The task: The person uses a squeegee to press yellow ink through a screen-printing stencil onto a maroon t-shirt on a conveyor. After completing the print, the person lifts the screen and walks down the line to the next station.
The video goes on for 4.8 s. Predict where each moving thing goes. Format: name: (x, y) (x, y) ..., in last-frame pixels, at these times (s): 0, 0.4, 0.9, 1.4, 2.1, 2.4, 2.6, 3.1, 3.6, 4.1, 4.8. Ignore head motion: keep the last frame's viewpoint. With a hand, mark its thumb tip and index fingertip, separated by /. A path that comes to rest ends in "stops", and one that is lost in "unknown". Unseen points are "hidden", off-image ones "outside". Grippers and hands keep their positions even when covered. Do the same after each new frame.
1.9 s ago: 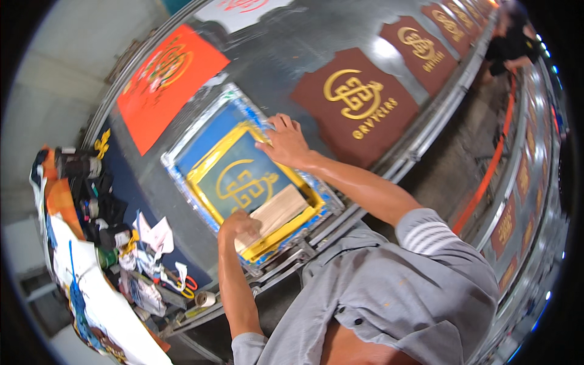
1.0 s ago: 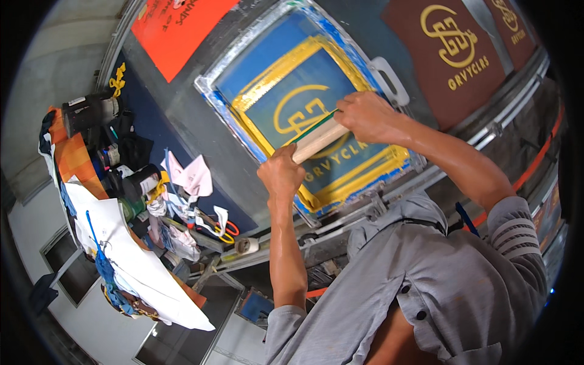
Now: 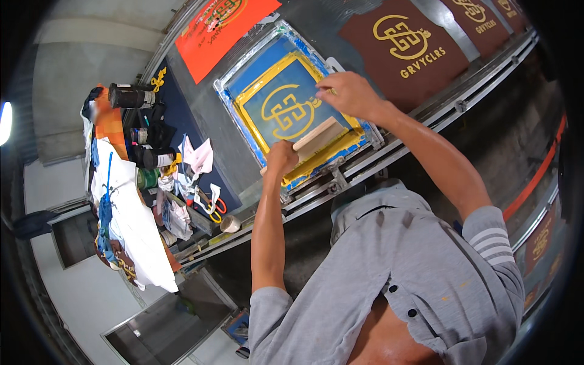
screen-printing frame with yellow ink and blue tape: (295, 108) (295, 108) (297, 105) (294, 105) (379, 44) (499, 67) (548, 118) hidden hidden hidden hidden
wooden squeegee with green blade: (308, 144) (308, 145) (267, 77) (321, 168) (263, 55) outside (505, 13) hidden hidden hidden hidden
left hand: (291, 154)/(295, 151) (292, 155)/(291, 152) (255, 91)/(258, 83) (307, 183)/(307, 165) (297, 55)/(286, 48) outside unknown
right hand: (322, 97)/(322, 91) (335, 62)/(342, 56) (339, 65)/(339, 66) (315, 63)/(319, 62) (466, 90)/(462, 67) (531, 143)/(533, 125) (547, 170)/(549, 161) unknown

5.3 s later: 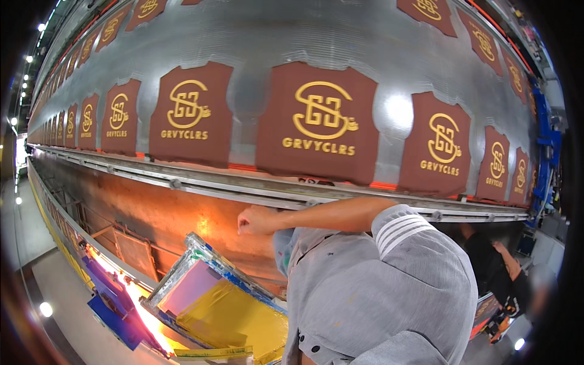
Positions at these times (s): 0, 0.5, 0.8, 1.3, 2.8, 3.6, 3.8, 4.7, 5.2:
screen-printing frame with yellow ink and blue tape: hidden hidden hidden hidden (98, 220) (69, 200) (65, 190) (54, 169) (51, 163)
wooden squeegee with green blade: hidden hidden hidden hidden (89, 245) (62, 219) (55, 208) (43, 183) (42, 176)
right hand: (240, 232)/(241, 227) (230, 168)/(232, 166) (238, 165)/(245, 170) (249, 177)/(252, 175) (37, 175)/(43, 171) (71, 165)/(72, 163) (67, 161)/(70, 160) (55, 149)/(59, 147) (50, 143)/(52, 143)

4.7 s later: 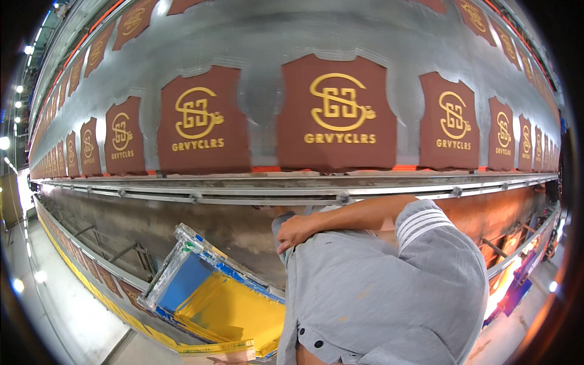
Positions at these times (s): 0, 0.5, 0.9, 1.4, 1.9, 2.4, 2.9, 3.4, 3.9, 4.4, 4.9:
screen-printing frame with yellow ink and blue tape: (224, 299) (163, 277) (146, 279) (92, 254) (31, 183) (35, 190) (42, 174) (40, 184) (36, 177) (35, 184) (35, 179)
wooden squeegee with green blade: (215, 352) (154, 320) (143, 316) (90, 282) (20, 192) (31, 200) (44, 195) (45, 204) (39, 193) (38, 197) (38, 190)
left hand: (219, 338)/(221, 334) (160, 306)/(165, 306) (137, 310)/(144, 311) (86, 285)/(90, 285) (32, 205)/(36, 204) (27, 198)/(33, 200) (41, 196)/(45, 196) (42, 205)/(47, 207) (38, 194)/(41, 193) (37, 197)/(39, 196) (38, 191)/(39, 190)
right hand: (286, 254)/(287, 243) (197, 242)/(203, 236) (122, 247)/(134, 240) (84, 235)/(88, 235) (41, 167)/(43, 168) (40, 172)/(39, 169) (45, 157)/(45, 154) (41, 168)/(40, 166) (37, 163)/(36, 161) (34, 170)/(34, 169) (35, 169)/(34, 167)

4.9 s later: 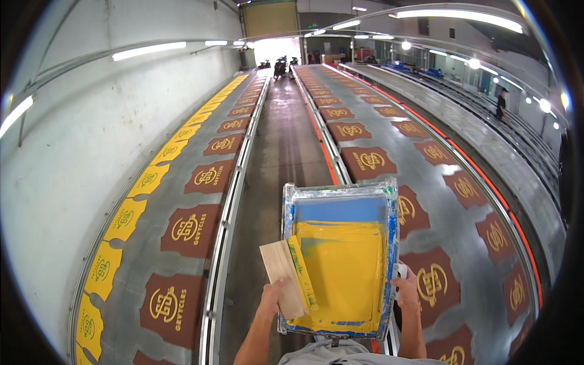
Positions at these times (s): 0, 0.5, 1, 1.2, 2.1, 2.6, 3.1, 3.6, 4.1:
screen-printing frame with yellow ink and blue tape: (339, 262) (317, 169) (313, 125) (307, 116) (295, 93) (293, 85) (291, 78) (290, 75) (288, 73)
wooden squeegee with green blade: (287, 278) (288, 180) (291, 129) (288, 119) (282, 97) (282, 87) (282, 80) (282, 76) (281, 73)
left hand: (284, 279)/(289, 279) (285, 178)/(287, 183) (290, 127)/(292, 132) (286, 117)/(288, 121) (281, 96)/(282, 99) (282, 86)/(283, 89) (281, 79)/(282, 81) (282, 75)/(283, 77) (280, 72)/(281, 74)
right hand: (395, 278)/(397, 262) (356, 174)/(356, 172) (341, 129)/(341, 128) (332, 117)/(333, 117) (311, 92)/(311, 92) (307, 85)/(308, 85) (303, 78)/(304, 78) (300, 75)/(301, 74) (298, 74)/(298, 74)

